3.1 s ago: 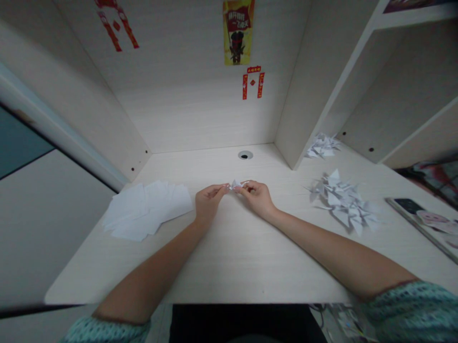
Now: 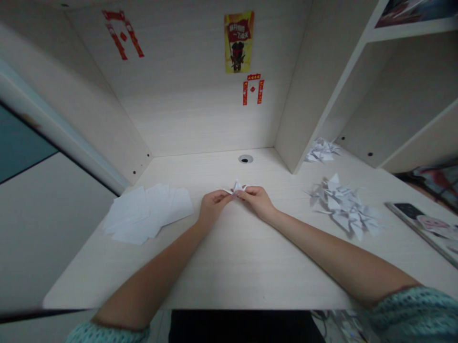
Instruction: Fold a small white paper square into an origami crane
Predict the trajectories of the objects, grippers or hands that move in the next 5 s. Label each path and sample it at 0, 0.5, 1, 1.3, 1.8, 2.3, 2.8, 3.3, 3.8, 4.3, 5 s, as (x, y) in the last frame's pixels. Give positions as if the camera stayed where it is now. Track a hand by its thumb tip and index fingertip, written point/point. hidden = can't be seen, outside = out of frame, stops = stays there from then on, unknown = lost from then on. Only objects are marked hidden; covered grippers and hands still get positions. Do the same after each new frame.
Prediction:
left hand: (235, 196)/(234, 198) (229, 195)/(230, 198) (233, 195)/(233, 197) (233, 197)/(234, 192) (231, 196)/(232, 195) (234, 196)/(235, 200) (235, 195)/(235, 199) (231, 193)/(231, 200) (230, 191)/(231, 200) (229, 191)/(228, 199) (227, 188)/(229, 199)
right hand: (236, 192)/(236, 199) (240, 188)/(237, 188) (238, 193)/(236, 191) (239, 189)/(236, 189) (237, 192)/(236, 191) (242, 184)/(244, 196) (244, 182)/(246, 194) (241, 185)/(245, 195) (237, 191)/(240, 201) stops

